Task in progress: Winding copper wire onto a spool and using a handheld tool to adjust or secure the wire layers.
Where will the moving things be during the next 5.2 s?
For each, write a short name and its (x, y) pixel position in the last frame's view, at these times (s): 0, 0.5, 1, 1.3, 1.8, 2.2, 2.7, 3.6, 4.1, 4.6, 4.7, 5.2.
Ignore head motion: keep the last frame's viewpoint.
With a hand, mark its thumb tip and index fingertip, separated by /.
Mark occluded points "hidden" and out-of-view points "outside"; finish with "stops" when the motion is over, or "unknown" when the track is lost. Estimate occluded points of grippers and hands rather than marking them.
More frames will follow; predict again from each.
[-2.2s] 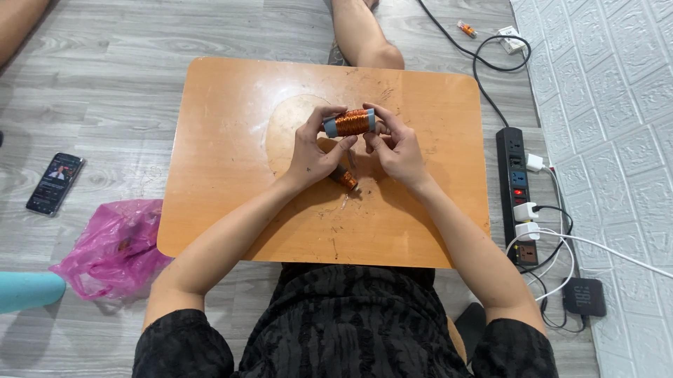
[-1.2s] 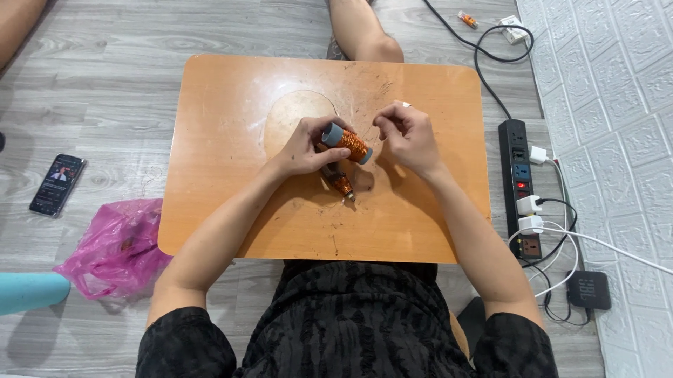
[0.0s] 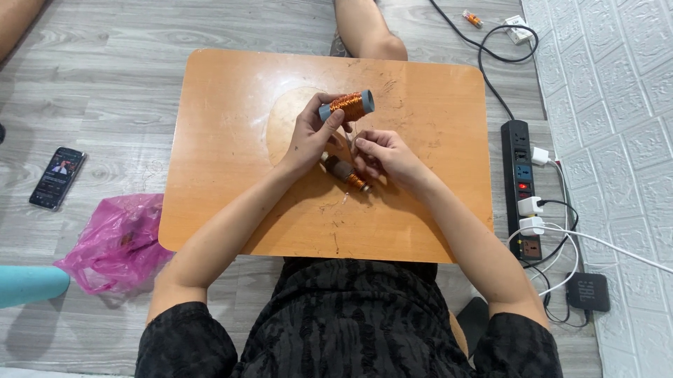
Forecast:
grey spool wound with copper wire: (347, 107) (358, 125) (359, 143) (353, 132) (352, 112) (351, 108) (359, 122) (364, 123) (364, 124) (364, 123) (367, 121) (373, 124)
brown motor rotor with metal shaft: (344, 171) (349, 157) (359, 176) (381, 192) (379, 177) stops
left hand: (341, 109)/(344, 95) (346, 124)/(351, 104) (353, 149)/(358, 117) (357, 143)/(364, 120) (356, 122)/(339, 109) (340, 110)/(330, 103) (338, 104)/(330, 110) unknown
right hand: (357, 143)/(353, 149) (373, 130)/(368, 129) (365, 127)/(363, 125) (368, 120)/(365, 119) (365, 129)/(369, 114) (360, 131)/(376, 96) (353, 136)/(360, 112) (362, 135)/(367, 118) (361, 136)/(366, 116) (358, 138)/(363, 121) (366, 135)/(368, 120) (372, 139)/(374, 119)

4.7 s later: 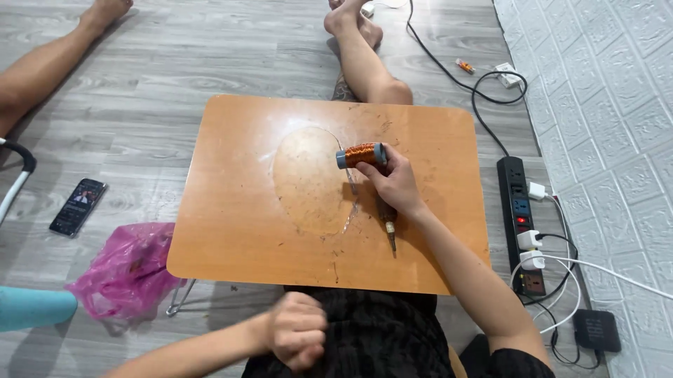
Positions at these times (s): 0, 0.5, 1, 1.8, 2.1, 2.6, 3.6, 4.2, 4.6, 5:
grey spool wound with copper wire: (361, 155) (366, 158) (349, 179) (338, 153) (344, 149) (348, 150) (348, 154) (339, 155) (339, 164) (343, 172)
left hand: (319, 345)/(308, 347) (282, 303)/(293, 283) (276, 284)/(277, 251) (301, 336)/(290, 307) (291, 324)/(279, 298) (258, 261)/(282, 249) (340, 176)/(336, 144) (334, 168)/(334, 145) (335, 172)/(339, 147) (334, 176)/(344, 167)
right hand: (360, 167)/(361, 154) (366, 171)/(367, 153) (344, 190)/(347, 164) (333, 168)/(336, 141) (338, 163)/(342, 140) (344, 164)/(350, 139) (337, 165)/(346, 151) (342, 167)/(344, 164) (347, 158)/(344, 165) (350, 158)/(348, 164)

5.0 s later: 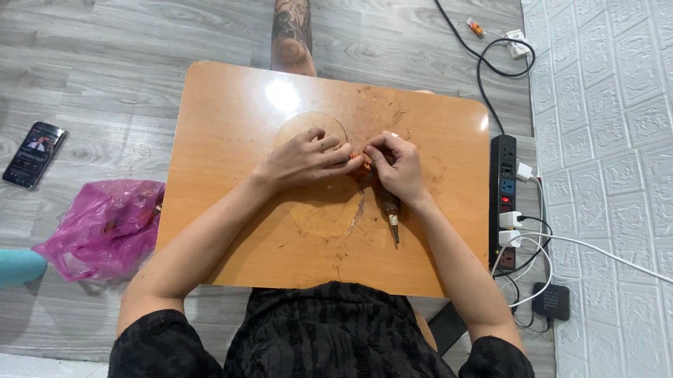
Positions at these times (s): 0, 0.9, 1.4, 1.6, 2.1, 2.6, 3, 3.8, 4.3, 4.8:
grey spool wound with copper wire: (355, 159) (347, 125) (335, 108) (344, 126) (358, 145) (340, 117) (353, 158) (351, 136) (347, 130) (353, 151)
left hand: (345, 161)/(358, 153) (342, 135)/(338, 113) (333, 114)/(335, 96) (338, 133)/(351, 117) (336, 145)/(360, 136) (342, 131)/(342, 108) (347, 158)/(361, 143) (355, 150)/(351, 124) (338, 131)/(342, 115) (352, 158)/(357, 141)
right hand: (366, 146)/(364, 152) (363, 144)/(360, 141) (363, 150)/(350, 153) (366, 147)/(355, 154) (380, 141)/(370, 148) (366, 158)/(358, 167) (378, 144)/(372, 153) (369, 151)/(362, 160) (369, 148)/(363, 157) (374, 147)/(367, 157)

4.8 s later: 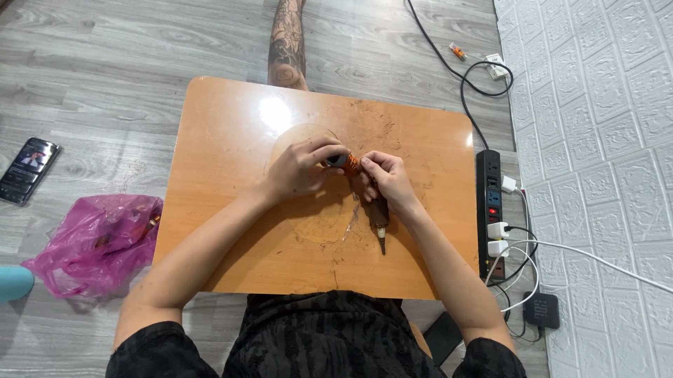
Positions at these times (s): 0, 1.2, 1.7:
grey spool wound with copper wire: (345, 162) (344, 155) (346, 141)
left hand: (344, 168)/(348, 152) (348, 165)/(354, 150) (347, 153)/(336, 140)

